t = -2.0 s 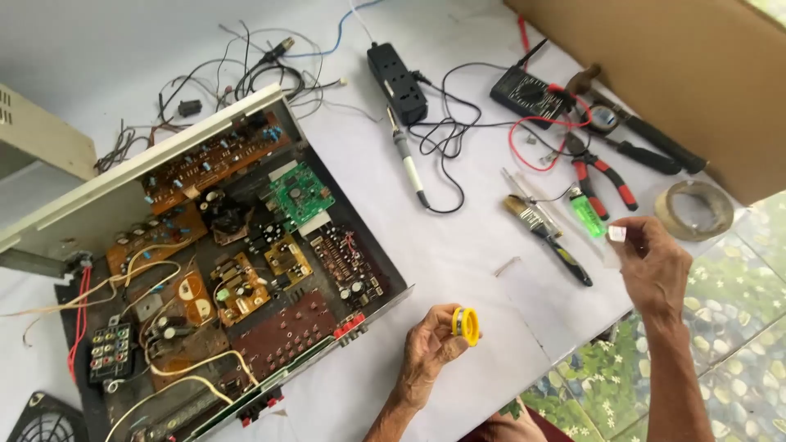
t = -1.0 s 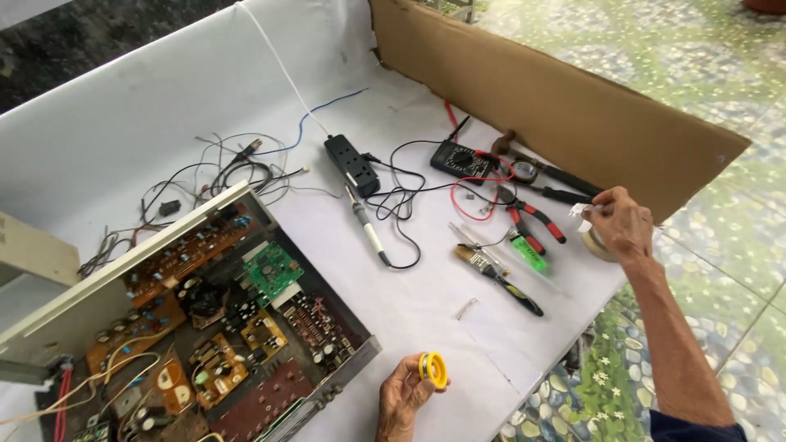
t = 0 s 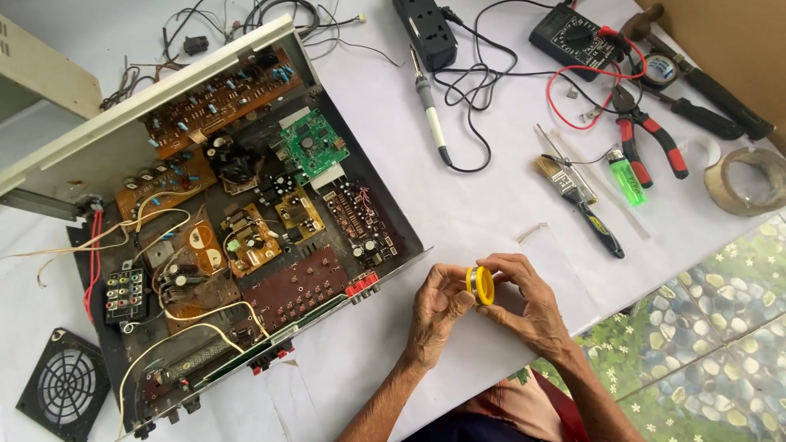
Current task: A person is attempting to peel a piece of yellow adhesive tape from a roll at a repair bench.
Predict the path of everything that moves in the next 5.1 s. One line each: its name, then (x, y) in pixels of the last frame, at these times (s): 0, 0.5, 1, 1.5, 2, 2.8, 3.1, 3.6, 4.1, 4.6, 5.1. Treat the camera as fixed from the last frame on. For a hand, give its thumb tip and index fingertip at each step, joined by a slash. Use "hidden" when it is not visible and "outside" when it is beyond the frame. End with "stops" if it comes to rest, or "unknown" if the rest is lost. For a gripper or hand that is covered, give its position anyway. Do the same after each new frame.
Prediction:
yellow spool with silver winding: (480, 285) (480, 284) (485, 286) (487, 286) (490, 295) (490, 294) (492, 294) (489, 302) (486, 303) (487, 293) (478, 287)
left hand: (472, 296)/(469, 279) (476, 298)/(476, 264) (472, 293)/(481, 266) (480, 300)/(481, 282) (484, 306)/(481, 289) (477, 303)/(483, 293) (478, 306)/(484, 292) (480, 313)/(483, 302) (478, 313)/(480, 303) (490, 306)/(484, 300) (492, 301)/(478, 297)
right hand: (481, 304)/(481, 265) (483, 304)/(488, 259) (482, 308)/(488, 266) (494, 294)/(488, 270) (501, 293)/(495, 278) (500, 296)/(495, 276) (504, 293)/(496, 274) (498, 297)/(491, 281) (493, 294)/(486, 286) (499, 292)/(492, 271) (498, 289)/(494, 277)

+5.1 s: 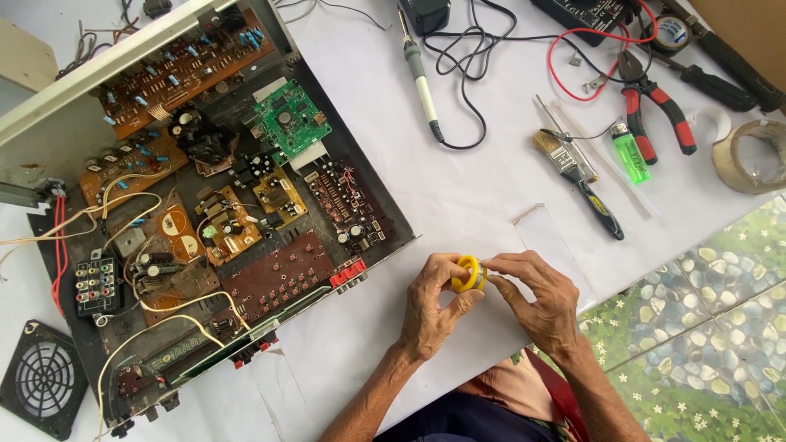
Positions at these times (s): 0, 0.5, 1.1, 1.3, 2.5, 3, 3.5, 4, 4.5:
yellow spool with silver winding: (468, 274) (465, 275) (466, 274) (467, 274) (470, 276) (474, 271) (479, 266) (491, 259) (490, 253)
left hand: (483, 288)/(468, 284) (481, 286)/(465, 286) (476, 284)/(464, 284) (476, 284)/(466, 285) (459, 289)/(469, 279) (462, 282)/(464, 290) (469, 279)/(470, 275) (472, 281)/(469, 282) (470, 282)/(476, 267)
right hand: (490, 275)/(485, 263) (489, 270)/(482, 269) (489, 261)/(481, 262) (488, 269)/(480, 263) (484, 282)/(487, 263) (491, 268)/(495, 256) (495, 260)/(500, 246) (511, 253)/(517, 235) (510, 237)/(519, 226)

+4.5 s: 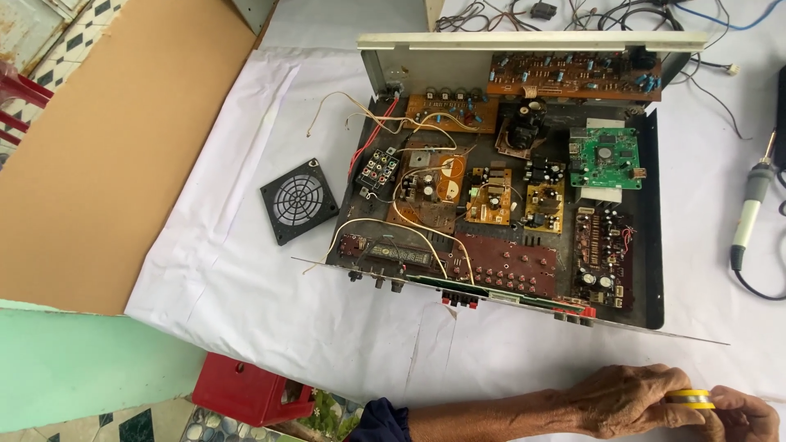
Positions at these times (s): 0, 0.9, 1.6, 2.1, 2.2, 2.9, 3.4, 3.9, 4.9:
left hand: (696, 414)/(686, 403) (679, 389)/(685, 375) (677, 384)/(678, 376) (671, 376)/(674, 373) (666, 374)/(672, 373) (683, 382)/(695, 381) (695, 403)/(705, 396) (687, 416)/(697, 402) (693, 414)/(688, 399)
right hand: (705, 402)/(725, 401) (712, 430)/(701, 402) (694, 399)/(717, 398) (698, 396)/(724, 393) (697, 400)/(717, 394) (704, 409)/(711, 394) (715, 410)/(713, 390) (714, 410)/(704, 393) (696, 400)/(693, 383)

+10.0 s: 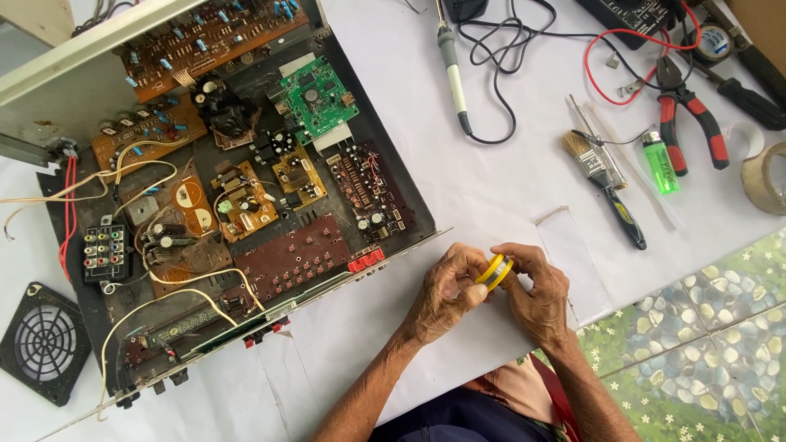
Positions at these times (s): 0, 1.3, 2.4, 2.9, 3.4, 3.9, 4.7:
yellow spool with silver winding: (496, 271) (505, 267) (500, 266) (501, 265) (506, 265) stops
left hand: (487, 285)/(488, 274) (484, 290)/(494, 270) (489, 290)/(490, 272) (489, 288)/(493, 272) (499, 289)/(496, 269) stops
right hand: (502, 266)/(501, 245) (511, 261)/(514, 243) (505, 273)/(502, 246) (399, 131)/(380, 88) (344, 142)/(310, 52) (342, 149)/(295, 64) (350, 154)/(299, 73)

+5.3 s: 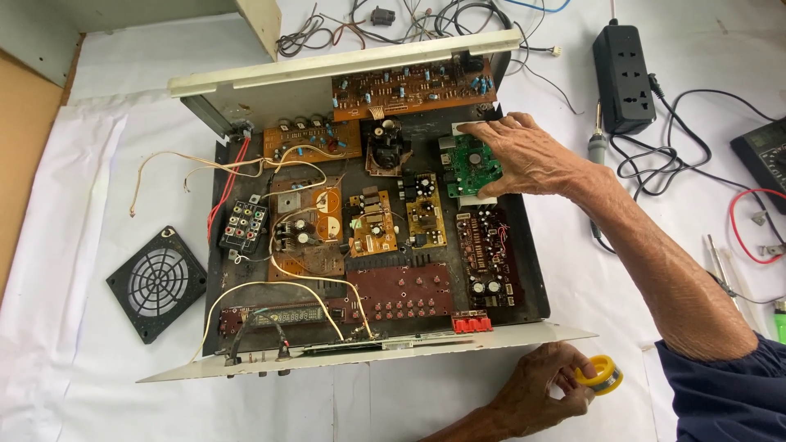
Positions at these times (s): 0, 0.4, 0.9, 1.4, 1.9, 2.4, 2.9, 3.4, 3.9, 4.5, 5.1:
yellow spool with silver winding: (599, 374) (597, 373) (588, 366) (585, 362) (587, 366) (586, 371) stops
left hand: (586, 395)/(591, 378) (582, 394)/(588, 376) (576, 388)/(578, 368) (578, 379)/(576, 364) (578, 381)/(586, 369) (575, 381)/(578, 372) (572, 389)/(582, 368) (565, 385)/(578, 373) (581, 387)/(585, 372) (577, 386)/(578, 373) (574, 389)/(575, 374)
right hand: (476, 198)/(459, 130) (472, 199)/(461, 132) (604, 274)/(600, 230) (601, 366)/(587, 332) (596, 361)/(588, 341) (595, 365)/(587, 348) (604, 367)/(594, 349) (599, 363)/(589, 350) (596, 369)/(590, 348) stops

